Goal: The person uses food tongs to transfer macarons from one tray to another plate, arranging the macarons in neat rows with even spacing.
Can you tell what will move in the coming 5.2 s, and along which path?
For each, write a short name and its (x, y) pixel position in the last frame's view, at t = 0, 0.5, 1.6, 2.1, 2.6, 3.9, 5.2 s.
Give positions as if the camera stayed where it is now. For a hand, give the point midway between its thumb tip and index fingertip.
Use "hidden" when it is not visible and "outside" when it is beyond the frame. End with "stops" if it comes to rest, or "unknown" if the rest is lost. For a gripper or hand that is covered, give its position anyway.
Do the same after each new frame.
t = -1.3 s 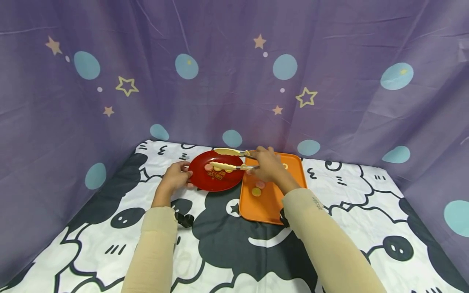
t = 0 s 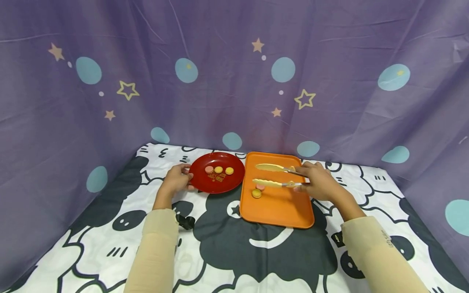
metal tongs with yellow tips: (287, 178) (292, 183) (291, 186) (292, 186) (292, 183) (268, 169) (253, 174)
pink macaron: (260, 186) (260, 186) (261, 185) (261, 184) (261, 182) (236, 168) (222, 174)
right hand: (288, 179) (293, 185) (292, 187) (292, 188) (293, 186) (268, 171) (251, 175)

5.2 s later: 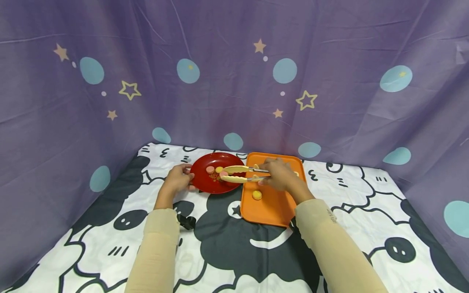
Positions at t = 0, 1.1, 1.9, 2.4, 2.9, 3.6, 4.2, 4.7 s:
metal tongs with yellow tips: (254, 175) (254, 173) (255, 172) (262, 175) (276, 179) (284, 188) (287, 192) (288, 193)
right hand: (253, 176) (250, 177) (251, 175) (260, 177) (274, 181) (283, 189) (286, 194) (288, 195)

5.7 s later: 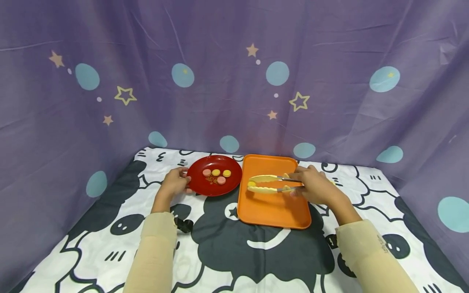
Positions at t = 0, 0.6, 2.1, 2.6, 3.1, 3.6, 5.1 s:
metal tongs with yellow tips: (282, 185) (272, 176) (237, 172) (236, 174) (237, 176) (236, 176) (261, 168)
yellow macaron: (252, 185) (242, 178) (209, 173) (209, 176) (210, 179) stops
right hand: (282, 186) (271, 178) (237, 174) (235, 177) (234, 180) (233, 180) (258, 171)

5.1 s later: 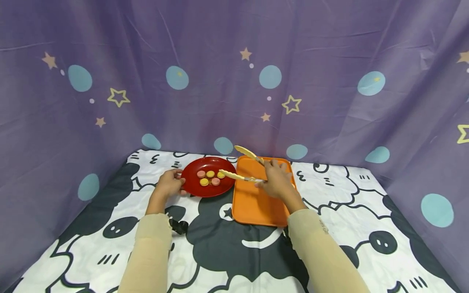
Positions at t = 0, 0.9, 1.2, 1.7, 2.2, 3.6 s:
metal tongs with yellow tips: (255, 169) (296, 165) (311, 168) (316, 174) (314, 179) (316, 181)
right hand: (252, 171) (291, 166) (304, 171) (309, 179) (310, 187) (313, 190)

